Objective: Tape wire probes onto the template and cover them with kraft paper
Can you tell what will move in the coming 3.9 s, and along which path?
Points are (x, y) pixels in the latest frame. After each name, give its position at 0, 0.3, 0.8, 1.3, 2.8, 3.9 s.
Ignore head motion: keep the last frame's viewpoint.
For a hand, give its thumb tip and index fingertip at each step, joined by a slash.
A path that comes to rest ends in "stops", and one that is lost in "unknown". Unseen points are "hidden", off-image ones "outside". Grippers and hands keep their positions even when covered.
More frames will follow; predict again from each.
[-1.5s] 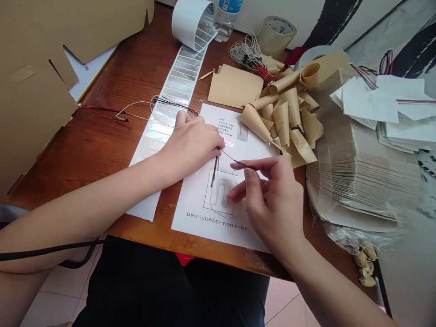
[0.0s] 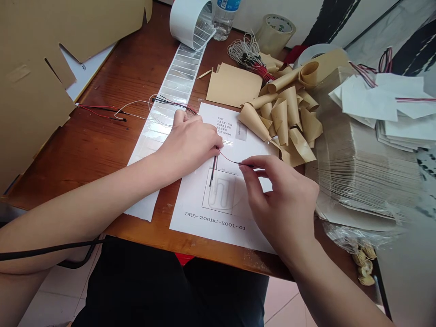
thin wire probe with black tip: (236, 163) (226, 169) (219, 173) stops
left hand: (219, 147)/(219, 153) (219, 147)/(218, 153) (222, 148)/(218, 153) (223, 165)/(216, 154) (224, 165)/(217, 154) (222, 159)/(217, 154)
right hand: (245, 167)/(240, 168) (235, 178)/(225, 183) (228, 185)/(222, 193) (226, 187)/(221, 195) (226, 187)/(228, 203) (222, 189)/(224, 203)

